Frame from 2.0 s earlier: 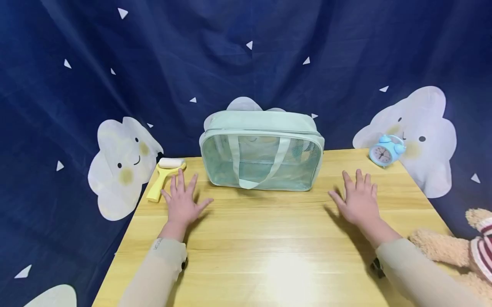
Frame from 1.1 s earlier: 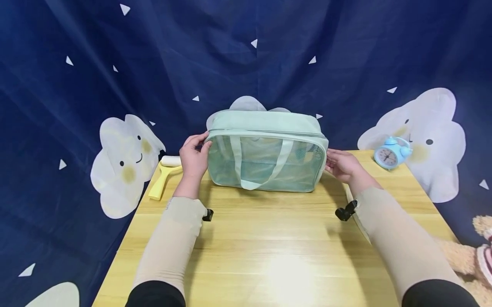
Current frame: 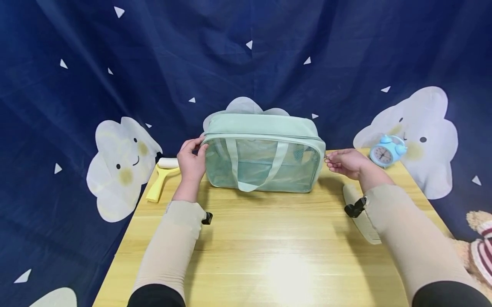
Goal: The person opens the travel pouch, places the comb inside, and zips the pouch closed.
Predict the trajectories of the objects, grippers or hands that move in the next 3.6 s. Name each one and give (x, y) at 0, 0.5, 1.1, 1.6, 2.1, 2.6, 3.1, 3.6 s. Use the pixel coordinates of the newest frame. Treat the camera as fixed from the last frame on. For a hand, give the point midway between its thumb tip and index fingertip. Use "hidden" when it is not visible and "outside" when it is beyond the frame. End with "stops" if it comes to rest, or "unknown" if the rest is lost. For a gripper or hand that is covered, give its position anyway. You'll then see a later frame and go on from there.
right hand: (327, 158) (332, 152) (335, 140) (330, 133) (322, 128) (307, 120) (290, 117) (276, 117)

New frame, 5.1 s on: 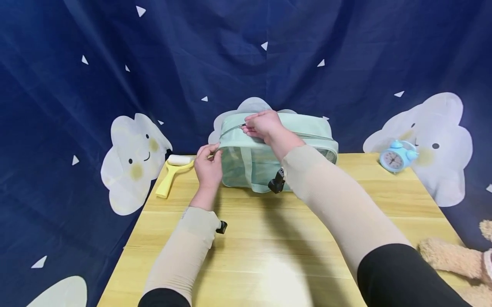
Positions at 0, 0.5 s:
right hand: (243, 121) (233, 125)

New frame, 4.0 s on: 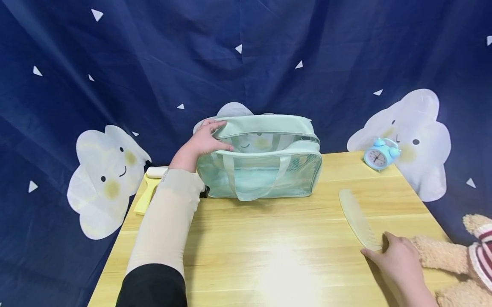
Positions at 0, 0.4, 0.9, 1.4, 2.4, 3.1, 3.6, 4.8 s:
pale translucent comb: (357, 219) (358, 220) (357, 218) (358, 216) (368, 208) (374, 179) (357, 153) (289, 123)
right hand: (372, 248) (370, 241) (374, 236) (371, 231) (383, 224) (391, 196) (375, 169) (309, 130)

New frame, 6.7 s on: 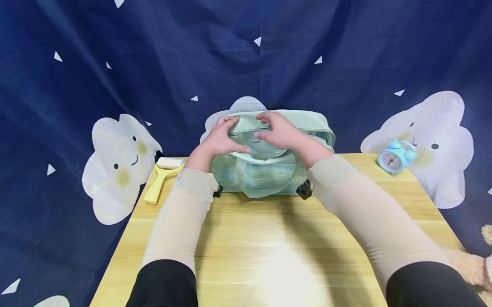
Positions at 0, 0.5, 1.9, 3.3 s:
left hand: (242, 132) (242, 133) (227, 130) (218, 138)
right hand: (254, 125) (234, 130) (225, 138) (224, 130)

